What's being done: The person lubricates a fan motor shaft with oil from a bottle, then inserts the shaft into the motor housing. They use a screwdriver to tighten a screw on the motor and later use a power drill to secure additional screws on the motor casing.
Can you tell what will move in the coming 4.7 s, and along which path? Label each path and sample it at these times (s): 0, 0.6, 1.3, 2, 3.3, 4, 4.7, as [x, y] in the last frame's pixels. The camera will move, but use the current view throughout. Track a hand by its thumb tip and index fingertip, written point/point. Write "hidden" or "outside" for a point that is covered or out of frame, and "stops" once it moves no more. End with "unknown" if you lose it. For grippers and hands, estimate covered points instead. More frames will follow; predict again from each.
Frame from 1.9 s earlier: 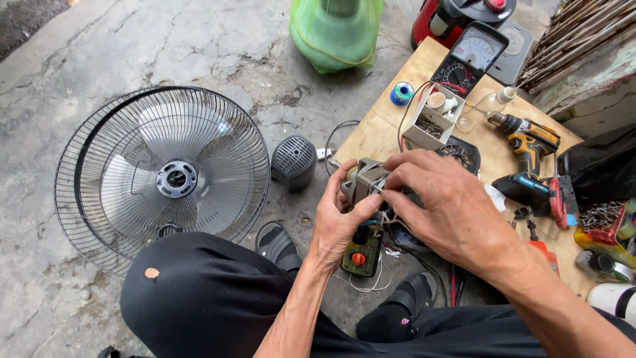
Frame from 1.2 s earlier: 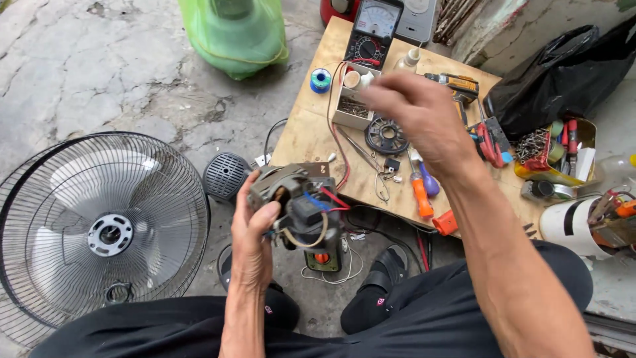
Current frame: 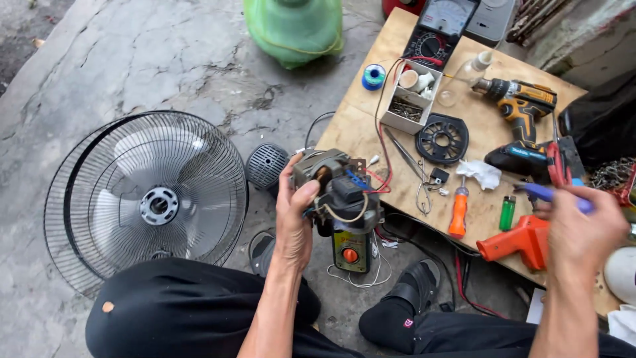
purple-handled screwdriver: [552, 195] [417, 245] [401, 242] [425, 222] [476, 227] [475, 221] [470, 218]
left hand: [314, 186]/[304, 155] [305, 202]/[294, 169] [306, 205]/[293, 172] [319, 213]/[297, 178] [357, 216]/[316, 183] [362, 217]/[323, 182] [361, 211]/[319, 179]
right hand: [559, 193]/[563, 185] [416, 244]/[444, 247] [402, 241]/[426, 244] [453, 198]/[451, 217] [513, 247]/[523, 217] [520, 193]/[494, 211] [503, 228]/[503, 207]

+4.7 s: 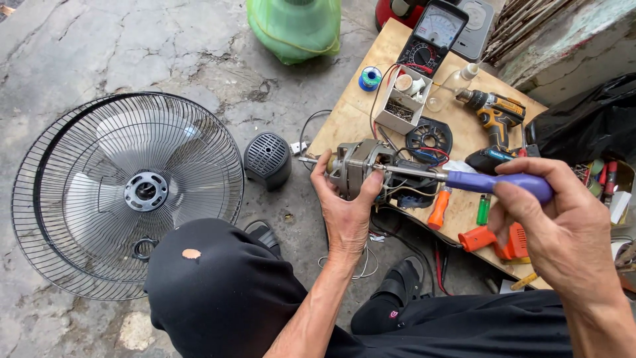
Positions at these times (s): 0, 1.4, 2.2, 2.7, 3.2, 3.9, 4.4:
purple-handled screwdriver: [472, 182] [463, 170] [457, 158] [506, 199] [486, 206] [454, 202] [454, 202]
left hand: [376, 177]/[331, 153] [374, 172]/[334, 150] [399, 145]/[347, 128] [375, 154]/[336, 135] [324, 154]/[324, 143] [329, 157]/[293, 150] [333, 156]/[314, 140]
right hand: [502, 187]/[501, 171] [511, 147]/[493, 175] [487, 155]/[490, 177] [522, 207]/[519, 211] [490, 213]/[497, 210] [417, 194]/[417, 196] [426, 203]/[429, 195]

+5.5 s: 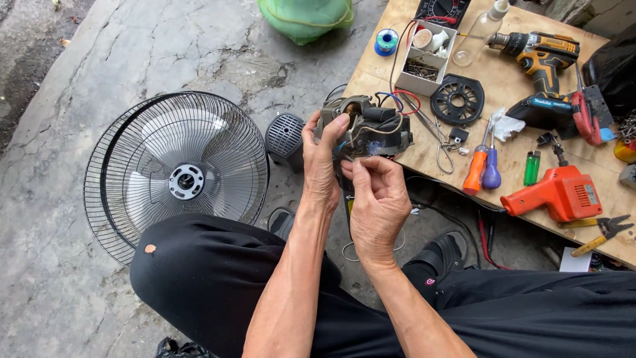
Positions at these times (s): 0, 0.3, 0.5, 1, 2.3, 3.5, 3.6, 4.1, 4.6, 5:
left hand: [344, 119]/[323, 112] [344, 118]/[323, 112] [345, 118]/[322, 112] [343, 117]/[322, 111] [316, 129]/[322, 116] [304, 120]/[316, 113] [304, 122]/[315, 115] [335, 86]/[351, 90] [358, 82]/[373, 89] [352, 74]/[368, 84]
right hand: [359, 162]/[362, 160] [361, 158]/[364, 160] [356, 156]/[359, 158] [356, 178]/[354, 155] [453, 146]/[453, 143] [445, 145]/[451, 144] [446, 142]/[451, 141] [470, 105]/[474, 97] [408, 96]/[413, 92] [406, 98]/[406, 95]

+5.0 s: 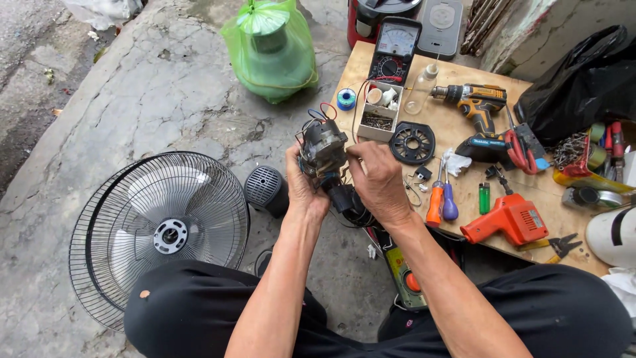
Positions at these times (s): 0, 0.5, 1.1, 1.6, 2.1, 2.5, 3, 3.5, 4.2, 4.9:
yellow and black cordless drill: [479, 113] [479, 113] [479, 113] [480, 108] [546, 127] [450, 169] [394, 142] [383, 144] [383, 141] [389, 140]
left hand: [303, 139]/[319, 144] [297, 130]/[313, 138] [313, 109]/[330, 120] [314, 100]/[326, 111] [295, 106]/[309, 118] [257, 103]/[276, 118] [246, 112]/[266, 126] [252, 112]/[267, 122] stops
right hand: [349, 155]/[347, 154] [351, 161]/[338, 155] [493, 120]/[505, 112] [464, 119]/[474, 122] [509, 131]/[520, 137] [420, 169]/[423, 142] [349, 158]/[357, 152] [339, 161]/[360, 172] [342, 160]/[358, 169] [348, 159]/[365, 166]

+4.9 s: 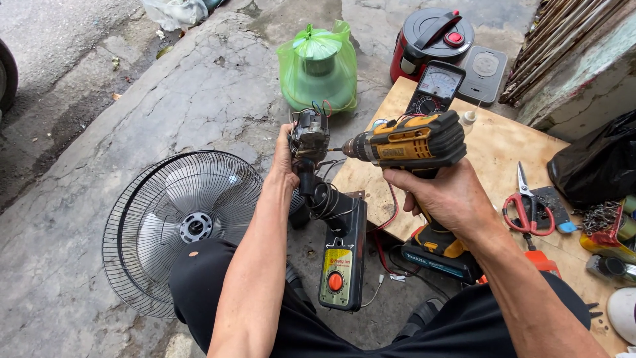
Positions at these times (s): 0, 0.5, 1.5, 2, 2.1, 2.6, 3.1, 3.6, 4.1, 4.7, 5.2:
yellow and black cordless drill: [422, 165] [419, 165] [417, 170] [416, 165] [414, 156] [410, 150] [389, 127] [383, 126] [387, 127] [389, 136] [379, 153]
left hand: [298, 123]/[309, 132] [298, 123]/[308, 134] [299, 124]/[308, 133] [298, 124]/[307, 134] [298, 124]/[308, 134] [297, 124]/[307, 135] [297, 123]/[308, 135] [294, 123]/[307, 135] [293, 120]/[306, 134] [295, 123]/[304, 137] [309, 135]/[316, 148]
right hand: [384, 176]/[397, 184] [380, 173]/[393, 180] [378, 177]/[389, 184] [371, 170]/[384, 180] [368, 168]/[385, 176] [368, 164]/[378, 152] [355, 151]/[368, 142] [344, 148]/[363, 143] [354, 151]/[370, 146] [358, 157]/[369, 153] [352, 166]/[368, 164]

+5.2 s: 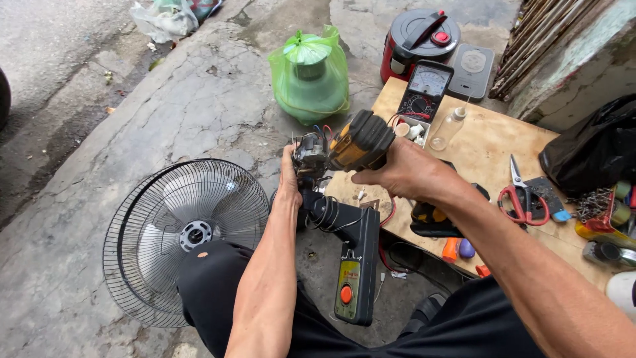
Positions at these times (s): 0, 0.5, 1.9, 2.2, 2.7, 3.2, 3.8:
yellow and black cordless drill: [373, 156] [422, 187] [446, 187] [441, 189] [440, 179] [446, 180] [451, 184]
left hand: [303, 141]/[312, 153] [316, 137]/[331, 153] [331, 158]/[332, 162] [331, 157]/[332, 161] [333, 156]/[334, 160] stops
right hand: [347, 170]/[363, 167] [397, 205]/[400, 197] [408, 190]/[415, 196] [401, 194]/[409, 195] [402, 184]/[424, 202] [407, 184]/[426, 202] [410, 188]/[431, 204]

